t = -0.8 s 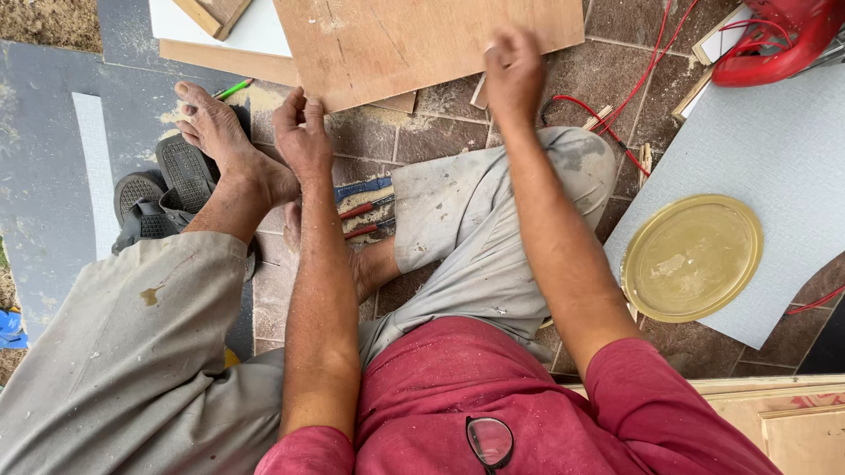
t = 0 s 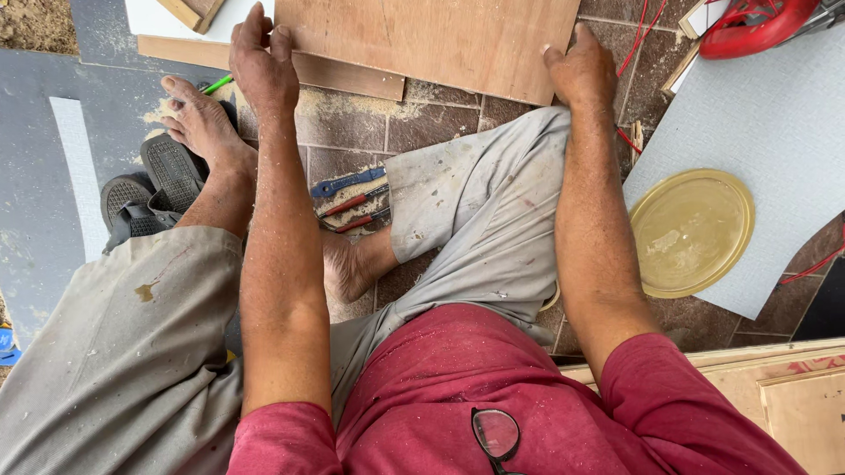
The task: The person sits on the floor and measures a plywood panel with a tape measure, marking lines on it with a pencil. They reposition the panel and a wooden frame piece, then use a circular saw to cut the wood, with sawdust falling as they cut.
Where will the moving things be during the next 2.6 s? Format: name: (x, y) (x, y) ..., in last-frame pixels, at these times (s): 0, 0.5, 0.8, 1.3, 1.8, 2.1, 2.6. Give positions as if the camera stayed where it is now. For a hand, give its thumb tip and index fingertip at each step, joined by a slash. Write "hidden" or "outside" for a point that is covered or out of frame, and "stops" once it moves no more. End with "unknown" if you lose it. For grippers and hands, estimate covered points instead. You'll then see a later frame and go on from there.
plywood panel: (429, 37) (458, 90) stops
blue and white tape measure: hidden (556, 254) (556, 238) (603, 228) (482, 113) (465, 74) (355, 229)
left hand: (286, 27)/(263, 2) (317, 96)/(307, 83) (355, 96)/(348, 82) (401, 101)/(394, 84) (504, 118)/(499, 84) (493, 86)/(466, 38) (367, 200)/(357, 200)
right hand: (547, 51)/(579, 25) (570, 227)/(570, 213) (537, 260)/(547, 228) (595, 230)/(617, 211) (500, 137)/(513, 89) (485, 53)/(487, 37) outside

